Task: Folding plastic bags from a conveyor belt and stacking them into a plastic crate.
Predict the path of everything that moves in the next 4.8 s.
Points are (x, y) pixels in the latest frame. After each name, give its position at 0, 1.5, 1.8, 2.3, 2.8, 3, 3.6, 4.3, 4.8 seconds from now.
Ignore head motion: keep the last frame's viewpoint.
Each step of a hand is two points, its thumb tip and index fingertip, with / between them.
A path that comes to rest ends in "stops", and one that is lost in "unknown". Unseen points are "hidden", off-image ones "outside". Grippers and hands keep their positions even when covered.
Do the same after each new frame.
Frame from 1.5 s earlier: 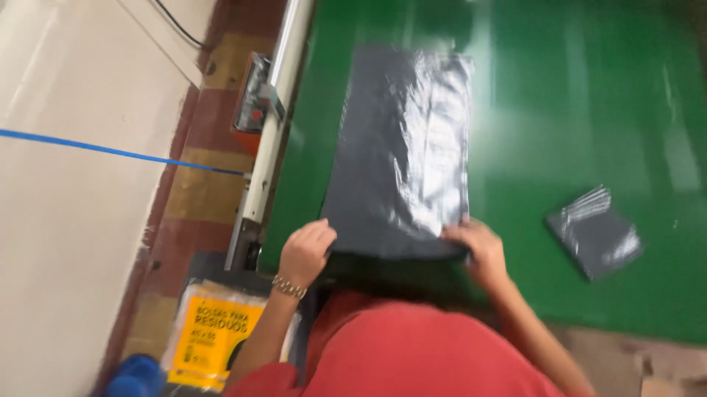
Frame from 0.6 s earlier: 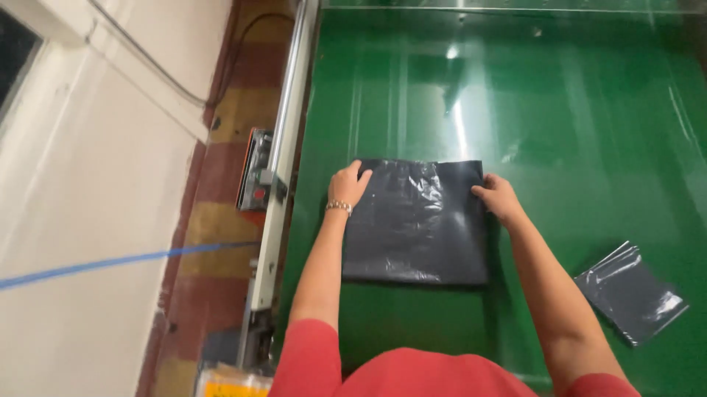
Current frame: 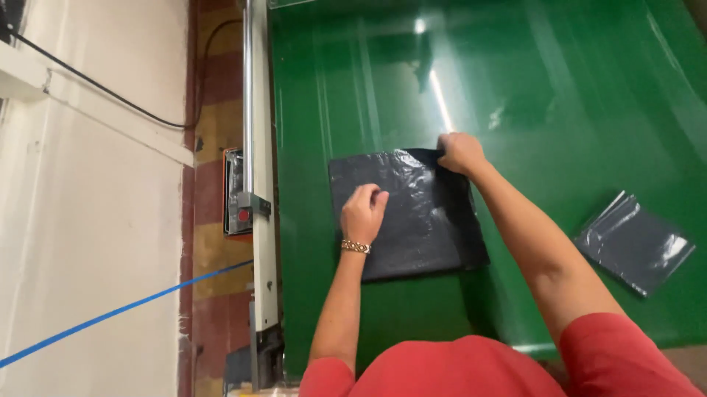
black plastic bag: (409, 214) (453, 254) (449, 255) (482, 270) (655, 258) (645, 254) (648, 247) outside outside
black plastic bag: (635, 244) (635, 244) (635, 244) (635, 244) (635, 244) hidden hidden hidden outside
left hand: (382, 192)/(375, 188) (410, 231)/(420, 253) (423, 245)/(409, 246) (474, 265)/(459, 260) (622, 231)/(600, 229) (620, 228)/(599, 227) (607, 230)/(590, 226) outside outside
right hand: (438, 161)/(443, 147) (450, 299)/(439, 295) (460, 263)/(455, 263) (495, 288)/(504, 271) (671, 286)/outside (658, 278)/(705, 261) (610, 270)/(651, 241) outside outside

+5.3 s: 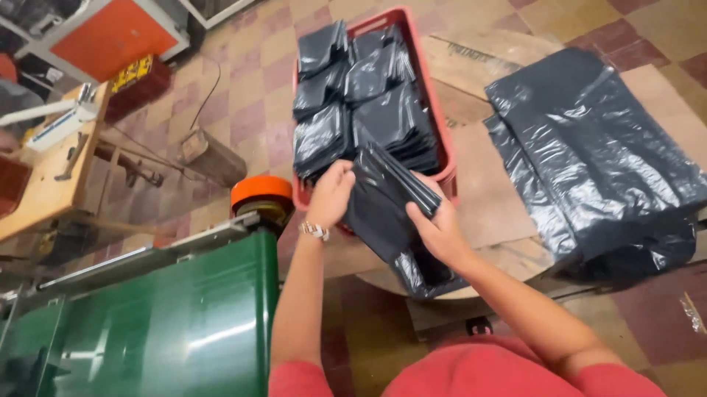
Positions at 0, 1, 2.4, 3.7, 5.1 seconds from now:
black plastic bag: (387, 207) (393, 124) hidden hidden hidden
left hand: (350, 174)/(356, 169) (375, 96)/(372, 92) (323, 322)/(316, 301) outside outside
right hand: (410, 203)/(413, 176) (397, 101)/(412, 92) (397, 221)/(389, 219) (253, 317)/(247, 290) (184, 359)/(183, 365)

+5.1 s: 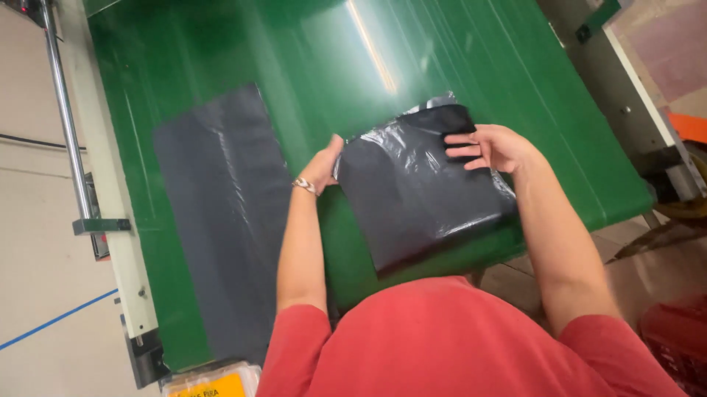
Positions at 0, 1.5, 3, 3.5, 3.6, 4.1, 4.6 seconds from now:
black plastic bag: (425, 185) (432, 206) (460, 200) (461, 192) stops
black plastic bag: (224, 221) (224, 221) (224, 221) (224, 221) (224, 221) (225, 229) (215, 231)
left hand: (343, 133)/(352, 148) (351, 207)/(369, 205) (419, 186)/(420, 184) (388, 274)/(365, 238) (357, 308)/(335, 265) (296, 306)/(290, 299) (219, 330)/(223, 318)
right hand: (468, 141)/(452, 133) (475, 214)/(473, 212) (475, 230)/(470, 226) (437, 252)/(440, 232) (382, 278)/(371, 254) (315, 292)/(285, 272) (277, 280)/(275, 283)

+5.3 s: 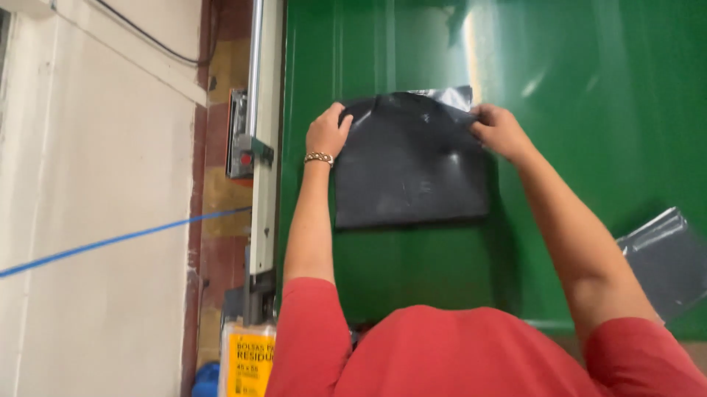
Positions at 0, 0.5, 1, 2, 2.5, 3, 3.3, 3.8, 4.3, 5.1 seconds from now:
black plastic bag: (411, 160) (413, 164) (406, 174) (414, 190) (431, 198) (442, 193) (548, 235) (652, 255) (642, 258) outside
left hand: (351, 117)/(345, 112) (359, 113)/(344, 99) (328, 135)/(368, 137) (368, 231)/(360, 236) (388, 176)/(394, 172) (438, 182)/(429, 177) (552, 240)/(536, 225) (655, 235)/(634, 228) (667, 229)/(650, 217) outside
right hand: (471, 129)/(467, 120) (448, 111)/(466, 82) (451, 132)/(449, 126) (433, 240)/(424, 218) (452, 238)/(443, 235) (456, 212)/(450, 211) (575, 256)/(600, 248) (687, 287)/outside (681, 299)/outside outside

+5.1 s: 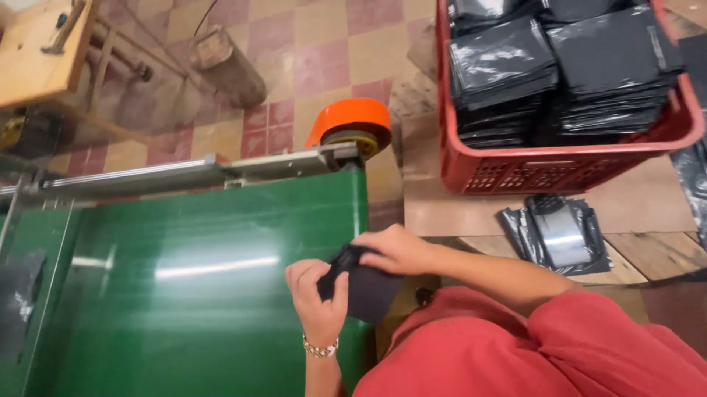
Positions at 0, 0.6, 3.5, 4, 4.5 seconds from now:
black plastic bag: (362, 283) (612, 34) hidden hidden hidden
left hand: (340, 273)/(325, 270) (371, 258)/(366, 251) outside outside outside
right hand: (362, 256)/(357, 246) (646, 51)/(659, 47) unknown

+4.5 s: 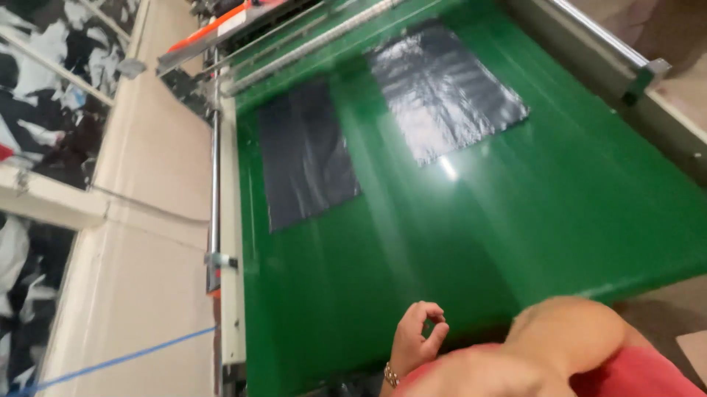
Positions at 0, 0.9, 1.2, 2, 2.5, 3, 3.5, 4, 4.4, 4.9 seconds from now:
black plastic bag: (445, 92) (522, 211) (520, 205) (491, 220) (494, 220) (482, 226) (492, 241) (495, 239) (491, 242) (511, 248)
left hand: (441, 324)/(442, 315) (525, 345)/(523, 302) (522, 316)/(524, 312) (421, 196)/(411, 192) (419, 195)/(408, 190) (442, 211)/(455, 213) (412, 236)/(431, 235) (453, 257)/(428, 234) (488, 276)/(459, 240) (493, 299)/(483, 297)

